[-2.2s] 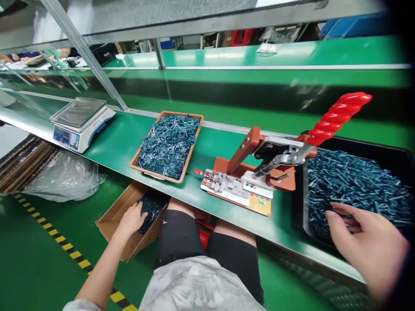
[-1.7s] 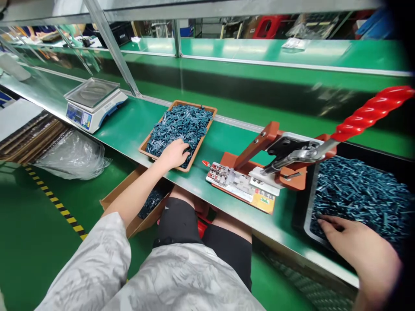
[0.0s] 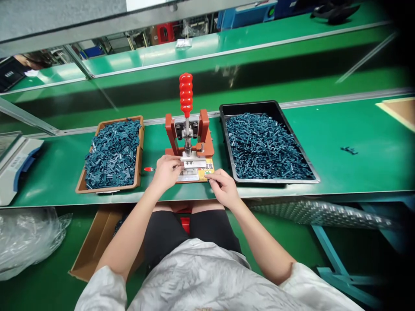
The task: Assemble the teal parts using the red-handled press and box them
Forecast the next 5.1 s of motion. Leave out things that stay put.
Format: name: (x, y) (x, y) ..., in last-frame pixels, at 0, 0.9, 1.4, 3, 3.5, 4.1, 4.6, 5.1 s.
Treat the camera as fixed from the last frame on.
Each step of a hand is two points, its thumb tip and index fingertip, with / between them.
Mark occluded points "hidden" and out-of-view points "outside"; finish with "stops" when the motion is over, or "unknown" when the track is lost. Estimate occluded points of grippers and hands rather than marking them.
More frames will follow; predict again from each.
large red press handle: (186, 94) (186, 94) (186, 94) (186, 94) (179, 100) (181, 100) stops
left hand: (181, 166)/(184, 167) (187, 169)/(188, 169) (189, 174)/(188, 170) (176, 158)/(173, 143) (196, 102)/(187, 67) (194, 78)/(210, 77) (164, 163)/(169, 161) (156, 161)/(161, 173)
right hand: (211, 178)/(204, 178) (202, 168)/(201, 167) (193, 168)/(189, 164) (199, 167)/(194, 165) (198, 168)/(193, 166) (197, 168)/(191, 167) (194, 168)/(189, 164) (194, 168)/(190, 166)

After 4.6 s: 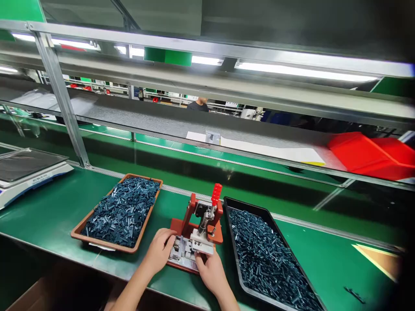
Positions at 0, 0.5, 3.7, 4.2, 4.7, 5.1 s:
small red toggle lever: hidden (163, 238) (157, 232) stops
thin teal plastic pin: hidden hidden hidden hidden (258, 261) (253, 272)
left hand: (172, 232)/(176, 231) (168, 226)/(165, 242) (105, 248)/(108, 241) (126, 225)/(125, 225) unknown
right hand: (198, 251)/(193, 243) (197, 250)/(193, 246) (251, 269)/(249, 267) (256, 261)/(250, 257) (255, 262)/(254, 248) (252, 272)/(248, 262)

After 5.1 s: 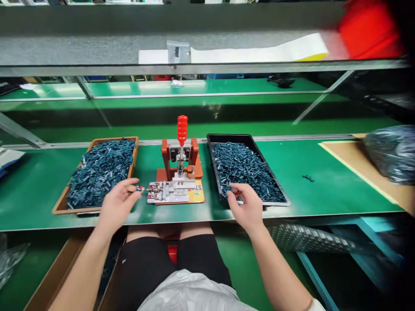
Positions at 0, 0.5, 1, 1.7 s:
flat teal plastic part: (138, 189) (171, 186) hidden hidden
thin teal plastic pin: (229, 190) (195, 200) (192, 195) hidden
left hand: (141, 191)/(137, 180) (170, 186)/(172, 187) (174, 187)/(177, 189) (178, 194)/(178, 191)
right hand: (228, 190)/(225, 184) (199, 198)/(194, 199) (195, 196)/(193, 195) (185, 188)/(181, 184)

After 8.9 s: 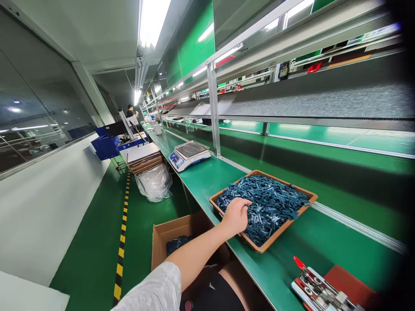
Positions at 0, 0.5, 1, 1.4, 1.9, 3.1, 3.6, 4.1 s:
flat teal plastic part: hidden (246, 203) (313, 276) outside hidden hidden hidden hidden
left hand: (245, 207)/(253, 204) (248, 206)/(248, 200) (314, 280)/(319, 283) outside outside (339, 279)/(339, 269) outside/(412, 310) (389, 308)/(387, 293)

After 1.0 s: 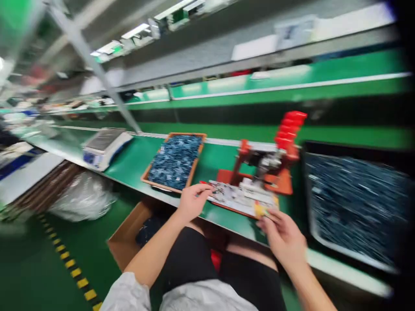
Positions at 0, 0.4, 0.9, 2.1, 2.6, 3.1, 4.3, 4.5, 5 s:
large red press handle: (289, 131) (289, 131) (289, 131) (289, 131) (289, 131) (289, 131) (296, 180) (302, 181) (280, 126)
flat teal plastic part: (211, 189) (238, 192) hidden hidden hidden hidden hidden hidden hidden
left hand: (212, 192)/(214, 191) (238, 191)/(241, 194) (242, 194)/(243, 196) (221, 182)/(220, 176) (252, 190)/(242, 175) (235, 180)/(235, 173) (316, 167)/(311, 165) (310, 185)/(307, 173) (253, 150)/(245, 130)
right hand: (259, 214)/(260, 209) (273, 221)/(265, 220) (273, 216)/(268, 215) unknown

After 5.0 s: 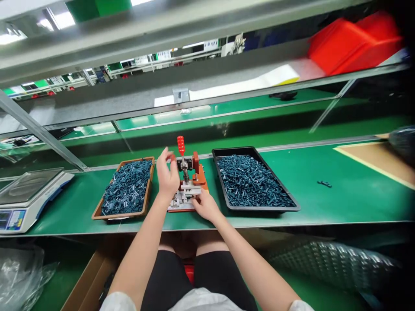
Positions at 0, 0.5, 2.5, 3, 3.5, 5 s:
small red toggle lever: hidden (166, 197) hidden hidden hidden (157, 196)
left hand: (174, 162)/(168, 150) (175, 192)/(173, 195) unknown

